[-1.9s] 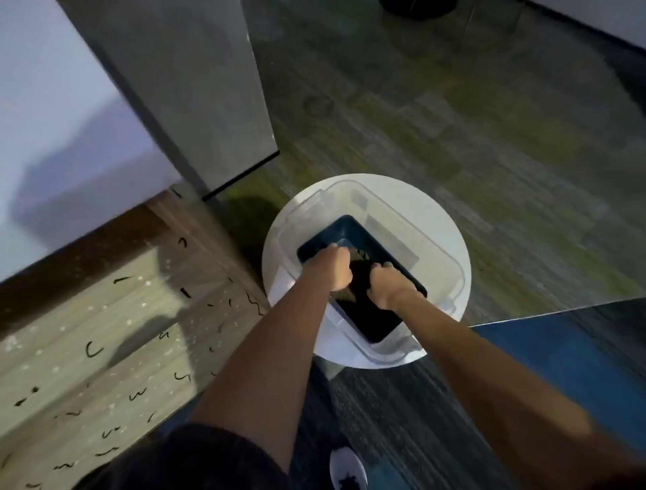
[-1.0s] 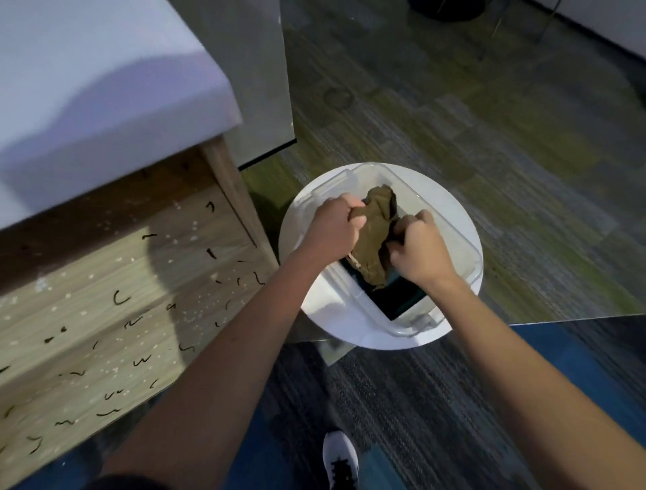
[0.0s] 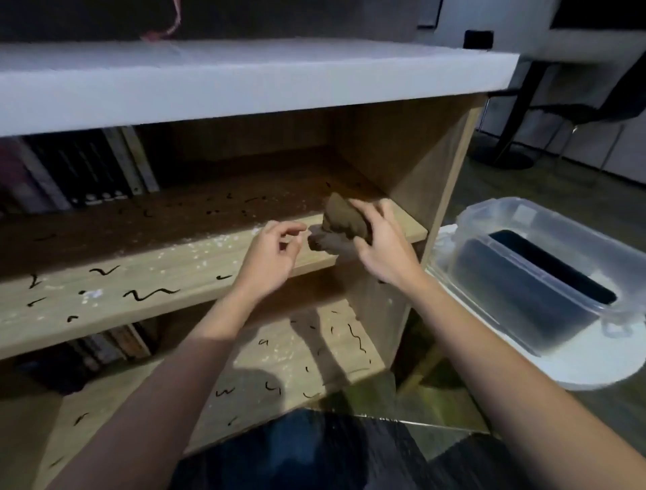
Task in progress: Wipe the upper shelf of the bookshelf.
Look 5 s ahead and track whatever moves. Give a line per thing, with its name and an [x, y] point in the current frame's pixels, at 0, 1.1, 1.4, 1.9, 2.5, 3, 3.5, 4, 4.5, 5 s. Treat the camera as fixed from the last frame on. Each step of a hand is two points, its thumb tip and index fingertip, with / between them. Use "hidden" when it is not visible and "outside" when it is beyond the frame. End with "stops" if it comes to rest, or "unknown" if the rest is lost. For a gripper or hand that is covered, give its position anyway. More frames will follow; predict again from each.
olive-brown rag: [340, 224] [308, 239] [316, 233] [311, 254] [349, 214] [320, 257] [303, 256] [262, 210] [245, 236] [250, 276]
left hand: [303, 232]/[312, 225] [286, 225]/[289, 209] [273, 236]/[282, 223] [280, 226]/[285, 216] [312, 211]/[312, 229] [291, 221]/[300, 210] [247, 226]/[259, 216] [200, 236]/[205, 222] [194, 237]/[198, 222] [192, 244]/[204, 232]
right hand: [352, 236]/[350, 199] [316, 231]/[306, 225] [333, 232]/[327, 222] [332, 245]/[319, 236] [363, 212]/[356, 210] [336, 249]/[324, 238] [323, 259]/[313, 242] [281, 207]/[277, 194] [268, 221]/[252, 219] [277, 261]/[256, 259]

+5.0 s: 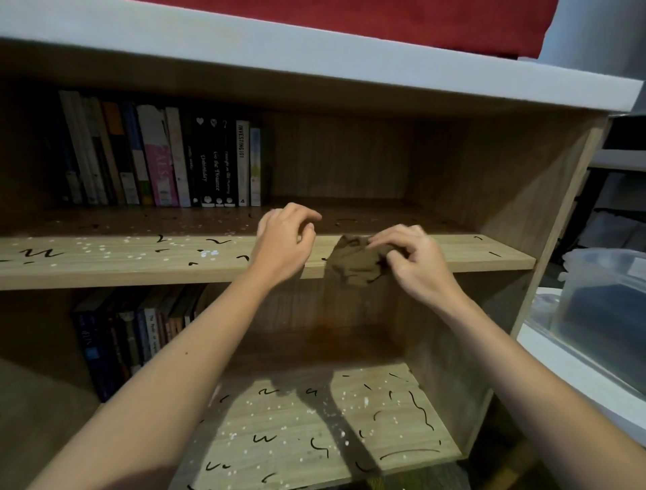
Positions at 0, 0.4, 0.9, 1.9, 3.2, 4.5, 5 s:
olive-brown rag: [357, 260] [375, 258] [427, 212] [424, 210] [424, 226] [368, 258] [384, 208]
left hand: [312, 218]/[321, 214] [328, 238]/[332, 233] [385, 227]/[375, 221] [370, 236]/[367, 239] [371, 225]/[374, 227] [352, 222]/[358, 224] [333, 233]/[308, 234]
right hand: [389, 246]/[367, 243] [408, 252]/[389, 243] [444, 208]/[436, 207] [436, 203]/[431, 195] [452, 221]/[437, 211] [390, 243]/[379, 239] [395, 205]/[395, 203]

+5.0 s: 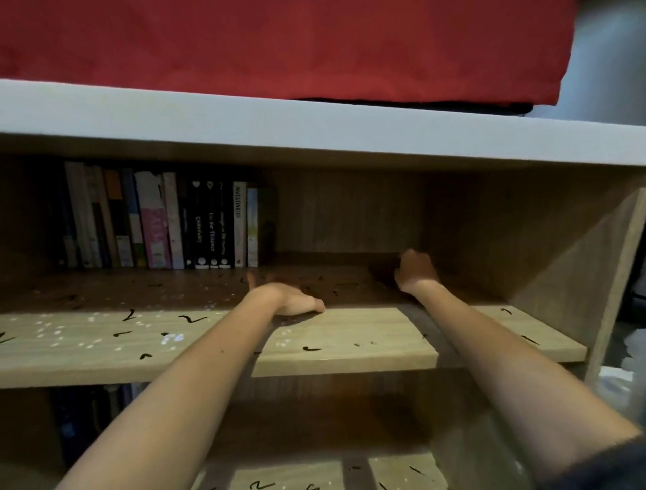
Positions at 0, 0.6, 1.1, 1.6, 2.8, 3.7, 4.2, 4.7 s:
olive-brown rag: [389, 272] [331, 280] [292, 298] [275, 339] [321, 309] [233, 353] [195, 310] [166, 353]
left hand: [326, 304]/[301, 303] [332, 310]/[300, 306] [267, 298]/[268, 293] [246, 297]/[261, 295] [238, 297]/[252, 295] [134, 285]/[171, 288] [117, 285]/[150, 289] [131, 297]/[161, 298]
right hand: [401, 269]/[401, 266] [344, 277]/[337, 277] [313, 296]/[298, 293] [306, 328]/[283, 330] [337, 301]/[331, 286] [257, 348]/[244, 322] [220, 305]/[198, 302] [215, 342]/[175, 350]

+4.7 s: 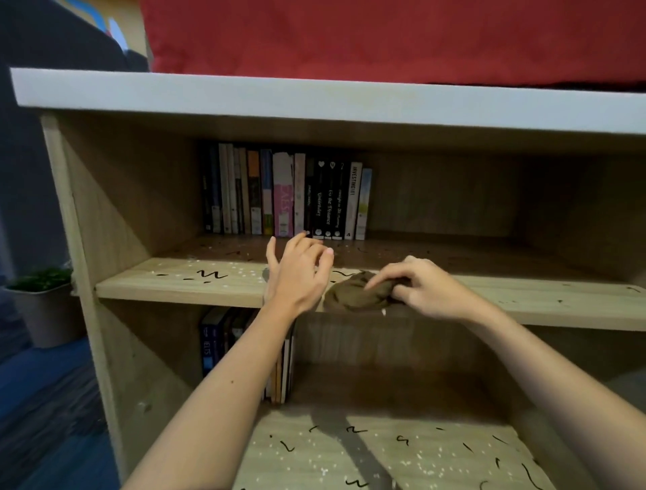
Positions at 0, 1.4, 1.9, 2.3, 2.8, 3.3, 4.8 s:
olive-brown rag: [355, 293] [395, 279] [433, 303] [448, 275] [436, 240] [401, 242] [368, 295]
left hand: [326, 248]/[330, 254] [352, 243]/[351, 244] [357, 246]/[361, 249] [390, 255]/[384, 248] [395, 276]/[361, 263] [399, 272]/[363, 265] [307, 256]/[294, 240]
right hand: [393, 287]/[364, 290] [415, 278]/[396, 267] [465, 297]/[441, 287] [477, 274]/[454, 259] [446, 236]/[446, 229] [410, 241]/[404, 238] [399, 312]/[384, 290]

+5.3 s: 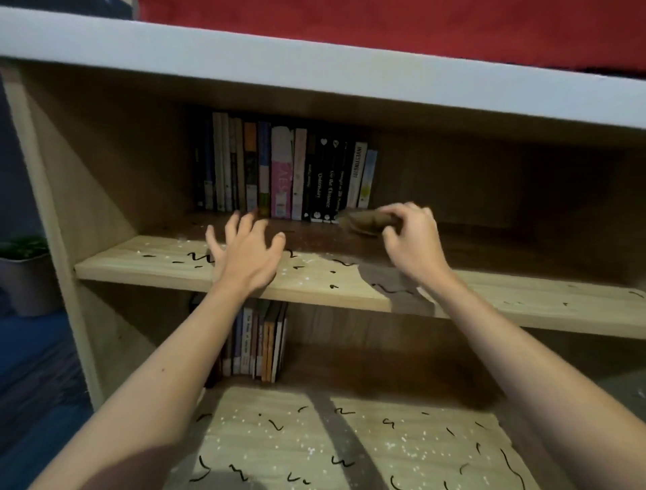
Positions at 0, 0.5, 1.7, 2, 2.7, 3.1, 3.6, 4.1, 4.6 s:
olive-brown rag: [365, 221] [335, 226] [306, 284] [301, 293] [303, 285] [341, 217] [307, 255] [274, 284] [257, 263]
left hand: [279, 229]/[268, 217] [267, 222]/[260, 206] [264, 219]/[272, 216] [267, 222]/[277, 217] [266, 222]/[277, 222] [264, 226]/[267, 220] [255, 223]/[255, 205] [248, 219]/[254, 209] [189, 220]/[204, 214]
right hand: [387, 225]/[376, 208] [348, 223]/[343, 227] [345, 278]/[312, 272] [335, 307]/[308, 287] [338, 303]/[314, 277] [362, 217]/[355, 206] [336, 243]/[308, 244] [309, 277]/[281, 269] [285, 278]/[262, 252]

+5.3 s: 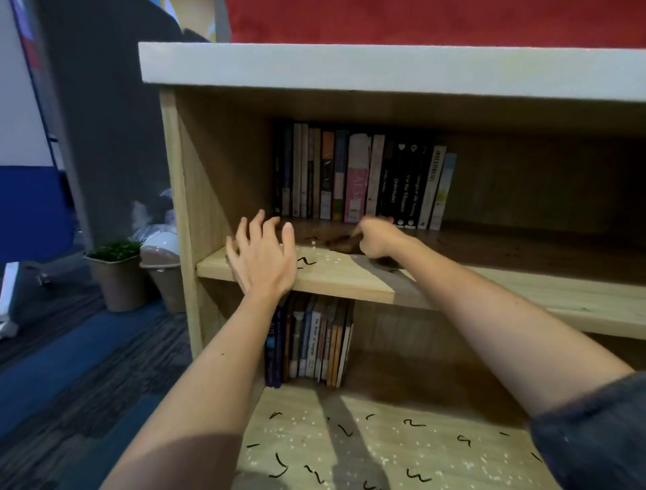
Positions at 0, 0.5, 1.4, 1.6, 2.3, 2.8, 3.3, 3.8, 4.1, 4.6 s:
olive-brown rag: [345, 243] [330, 265] [326, 291] [340, 251] [336, 390] [331, 347] [339, 268] [334, 265] [290, 264] [278, 247]
left hand: [283, 223]/[276, 215] [287, 222]/[277, 218] [293, 226]/[280, 224] [293, 227]/[281, 223] [294, 226]/[283, 223] [292, 228]/[282, 223] [282, 221]/[269, 217] [254, 214]/[251, 201] [236, 218]/[236, 194] [231, 227]/[228, 188]
right hand: [367, 236]/[355, 234] [352, 269]/[335, 250] [350, 329]/[334, 305] [365, 298]/[350, 270] [350, 413]/[333, 377] [352, 361]/[334, 332] [349, 264]/[347, 257] [343, 256]/[340, 249] [302, 253]/[298, 242] [294, 242]/[278, 239]

